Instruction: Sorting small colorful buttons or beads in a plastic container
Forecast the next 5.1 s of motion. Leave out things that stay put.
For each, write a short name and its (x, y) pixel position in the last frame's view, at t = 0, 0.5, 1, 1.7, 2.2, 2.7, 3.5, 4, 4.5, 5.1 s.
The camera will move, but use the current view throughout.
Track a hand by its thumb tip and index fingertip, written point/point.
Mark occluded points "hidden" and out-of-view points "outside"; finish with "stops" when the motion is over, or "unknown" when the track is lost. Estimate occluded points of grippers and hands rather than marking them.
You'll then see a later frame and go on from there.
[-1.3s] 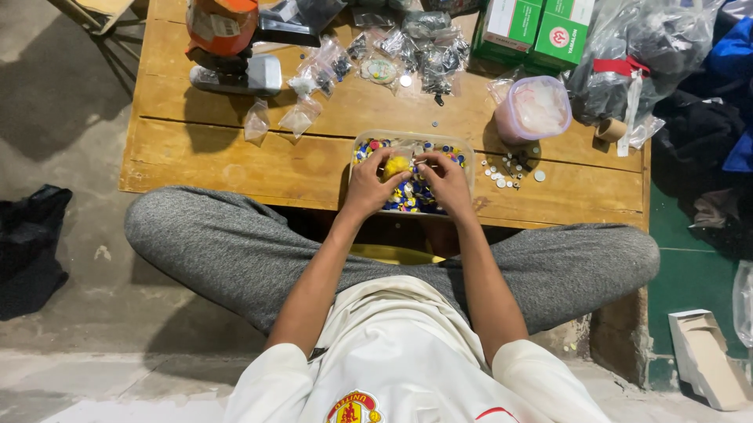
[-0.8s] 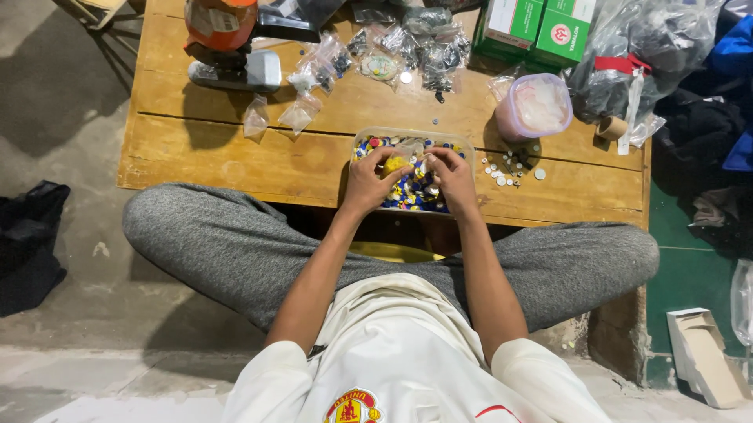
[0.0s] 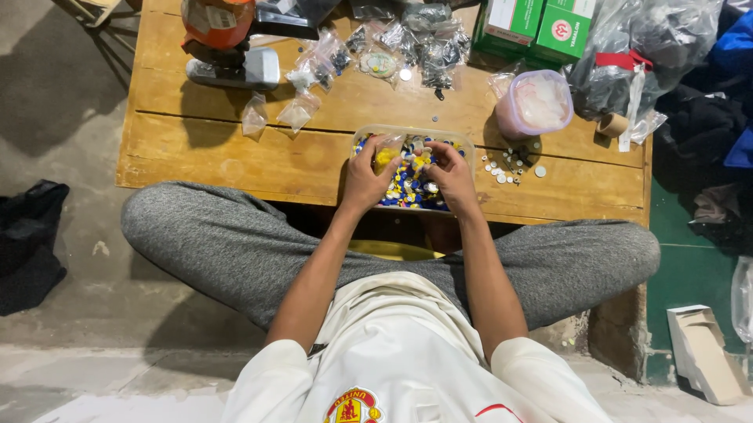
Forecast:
small clear bag of yellow buttons: (387, 153) (386, 155) (389, 161) (396, 165) (397, 165) (402, 172) (392, 156) (388, 156) (393, 165) (400, 175)
left hand: (401, 160)/(391, 141) (404, 161)/(394, 140) (406, 159)/(402, 146) (409, 163)/(410, 153) (410, 166)/(410, 155) (415, 175)/(416, 157) (409, 167)/(394, 145) (406, 158)/(396, 141) (413, 167)/(399, 147) (415, 181)/(414, 161)
right hand: (423, 171)/(426, 143) (420, 164)/(426, 144) (413, 165)/(417, 156) (423, 158)/(424, 153) (424, 157)/(424, 153) (418, 161)/(414, 156) (413, 168)/(410, 156) (424, 156)/(422, 145) (417, 160)/(415, 152) (418, 161)/(417, 155)

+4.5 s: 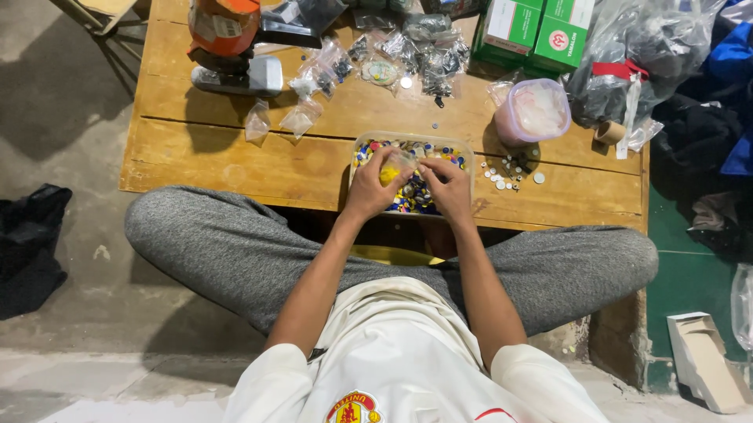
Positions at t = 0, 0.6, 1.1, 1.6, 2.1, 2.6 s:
left hand: (413, 173)/(400, 153) (416, 186)/(415, 167) (410, 167)/(399, 166) (410, 176)/(400, 154) (407, 171)/(394, 148) (405, 170)/(395, 150)
right hand: (418, 166)/(416, 159) (418, 167)/(417, 161) (402, 189)/(402, 175) (426, 167)/(425, 154) (430, 167)/(429, 152) (421, 171)/(426, 153)

